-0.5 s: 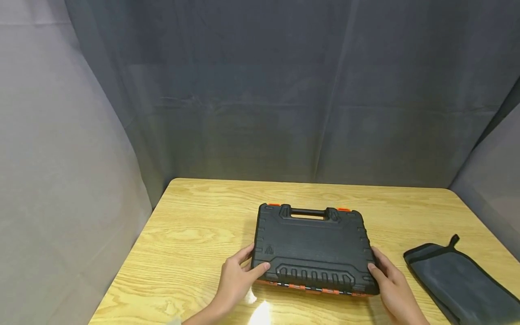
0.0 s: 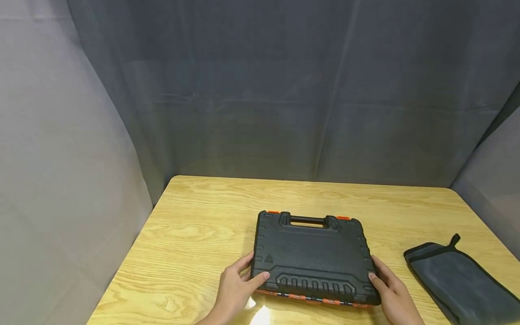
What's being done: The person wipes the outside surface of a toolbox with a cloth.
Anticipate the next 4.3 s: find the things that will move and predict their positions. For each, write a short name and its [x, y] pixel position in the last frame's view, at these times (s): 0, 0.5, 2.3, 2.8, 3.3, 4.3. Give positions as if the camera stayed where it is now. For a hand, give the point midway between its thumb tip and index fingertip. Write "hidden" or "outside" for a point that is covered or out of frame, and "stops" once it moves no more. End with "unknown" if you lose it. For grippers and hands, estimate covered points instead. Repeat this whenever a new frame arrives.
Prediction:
gray and pink cloth: [461, 285] [461, 285] [461, 285] hidden hidden [329, 222]
left hand: [269, 259] [269, 264] [266, 233] stops
right hand: [374, 259] [372, 263] [428, 273] unknown

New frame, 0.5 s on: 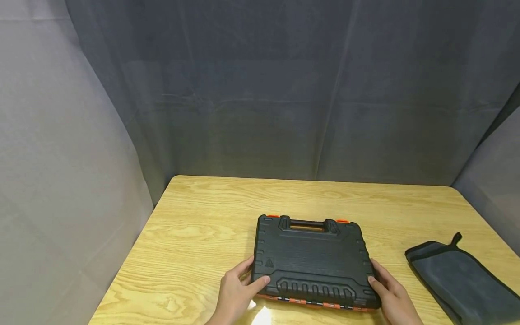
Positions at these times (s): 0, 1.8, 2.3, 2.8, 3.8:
gray and pink cloth: [463, 283] [463, 283] hidden hidden [329, 222]
left hand: [269, 264] [267, 233] stops
right hand: [373, 263] [429, 272] unknown

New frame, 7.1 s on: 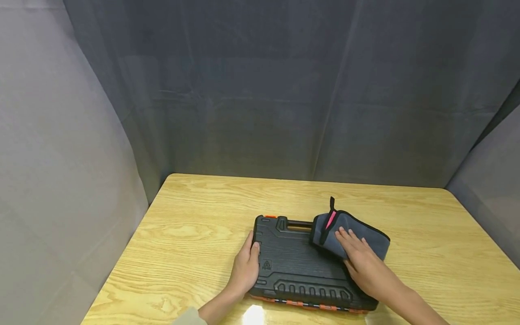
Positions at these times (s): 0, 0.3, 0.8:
gray and pink cloth: [351, 238] [355, 241] [338, 242]
right hand: [344, 245] [348, 250] [328, 250]

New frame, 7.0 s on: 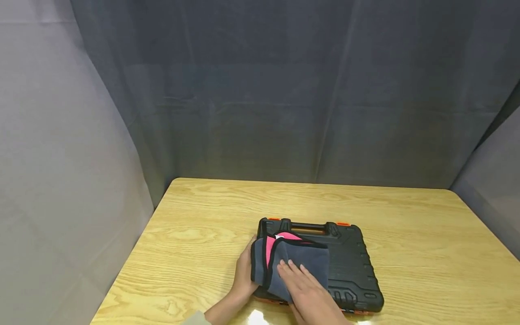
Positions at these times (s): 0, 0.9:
gray and pink cloth: [290, 267] [356, 272]
right hand: [289, 280] [346, 284]

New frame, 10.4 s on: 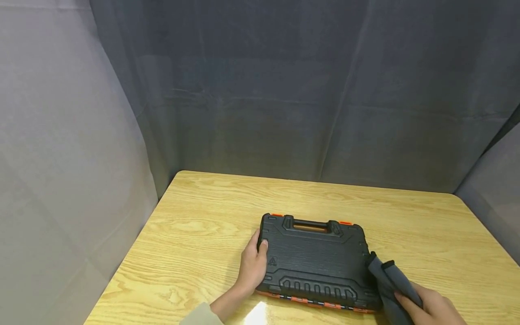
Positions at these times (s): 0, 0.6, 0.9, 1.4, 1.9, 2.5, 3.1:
gray and pink cloth: [395, 291] [314, 284] [294, 289] [291, 290] [300, 291] [323, 293] [353, 297]
right hand: [398, 289] [299, 302] [278, 316] [273, 318] [285, 319] [308, 320] [336, 323]

